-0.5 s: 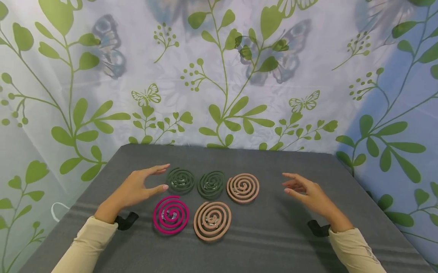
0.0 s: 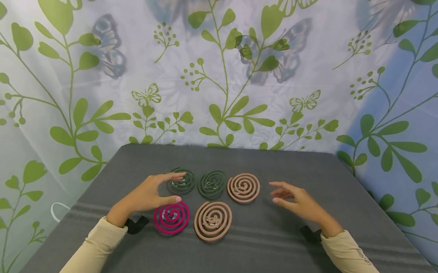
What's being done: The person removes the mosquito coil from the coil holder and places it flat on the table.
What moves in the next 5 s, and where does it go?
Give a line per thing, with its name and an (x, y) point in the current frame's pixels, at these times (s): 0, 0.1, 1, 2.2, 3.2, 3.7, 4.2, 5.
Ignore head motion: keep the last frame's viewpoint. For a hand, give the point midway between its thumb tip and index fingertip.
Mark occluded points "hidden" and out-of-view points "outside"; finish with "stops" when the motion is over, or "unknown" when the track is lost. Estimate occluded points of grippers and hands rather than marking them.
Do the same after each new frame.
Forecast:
tan mosquito coil: (213, 220) (213, 220) (213, 220) (213, 220) (211, 218) (211, 216) (213, 212) (221, 205)
left hand: (186, 187) (188, 190) (200, 206) (200, 216) (201, 216) (202, 213) (202, 209) (210, 201)
right hand: (274, 192) (271, 195) (253, 205) (230, 211) (228, 218) (229, 215) (231, 210) (239, 201)

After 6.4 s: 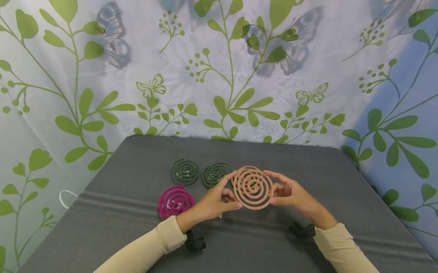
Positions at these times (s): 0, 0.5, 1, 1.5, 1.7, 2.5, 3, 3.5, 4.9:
tan mosquito coil: (253, 189) (263, 185) (275, 183) (283, 181) (286, 180) (288, 181) (286, 184) (283, 186) (281, 187)
left hand: (243, 188) (253, 184) (265, 182) (274, 180) (277, 180) (281, 182) (280, 186) (279, 189) (280, 190)
right hand: (269, 186) (280, 182) (290, 181) (299, 179) (301, 180) (304, 183) (302, 185) stops

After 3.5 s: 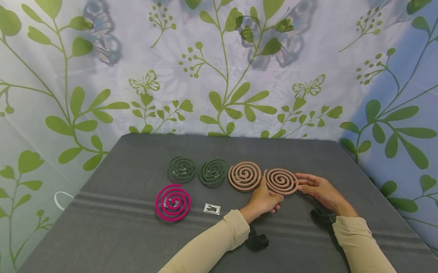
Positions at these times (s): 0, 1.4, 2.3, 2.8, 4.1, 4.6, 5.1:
left hand: (277, 185) (278, 185) (288, 189) (279, 183) (223, 192) (211, 192) (199, 189)
right hand: (300, 180) (299, 182) (295, 175) (288, 173) (256, 187) (246, 190) (237, 193)

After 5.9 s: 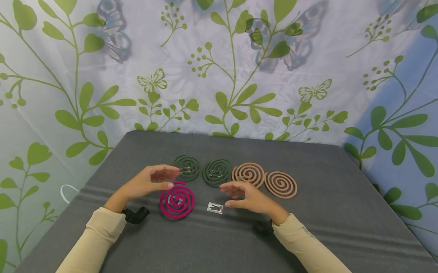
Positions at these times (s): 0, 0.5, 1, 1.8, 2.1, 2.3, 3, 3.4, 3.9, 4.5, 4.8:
magenta mosquito coil: (177, 200) (177, 200) (177, 200) (178, 199) (178, 200) (178, 200) (178, 196) (179, 190) (188, 184) (201, 180) (208, 182)
left hand: (178, 180) (168, 187) (168, 192) (169, 196) (169, 196) (169, 197) (169, 192) (170, 189) (178, 182) (190, 178) (197, 180)
right hand: (225, 196) (217, 198) (210, 198) (197, 198) (194, 199) (194, 199) (195, 195) (197, 190) (204, 183) (215, 180) (222, 182)

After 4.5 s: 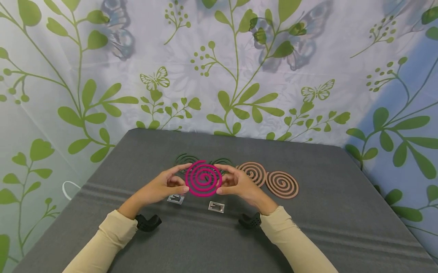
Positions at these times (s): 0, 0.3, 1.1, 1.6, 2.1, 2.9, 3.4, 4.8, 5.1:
magenta mosquito coil: (203, 179) (210, 181) (225, 182) (236, 183) (248, 181) (267, 179) (279, 179) (308, 183) (310, 184)
left hand: (192, 177) (199, 179) (215, 180) (226, 182) (239, 181) (259, 179) (272, 178) (301, 183) (303, 184)
right hand: (217, 179) (224, 181) (239, 181) (250, 183) (262, 182) (282, 177) (295, 177) (323, 183) (325, 184)

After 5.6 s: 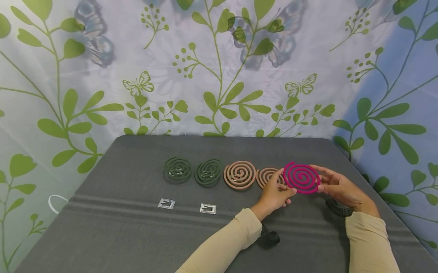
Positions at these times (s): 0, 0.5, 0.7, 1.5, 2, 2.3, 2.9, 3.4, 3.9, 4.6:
left hand: (294, 178) (298, 178) (299, 177) (300, 181) (300, 182) (299, 183) (300, 182) (301, 181) (305, 179) (305, 164)
right hand: (317, 178) (321, 179) (322, 180) (324, 182) (324, 182) (324, 182) (323, 180) (324, 176) (324, 169) (314, 161)

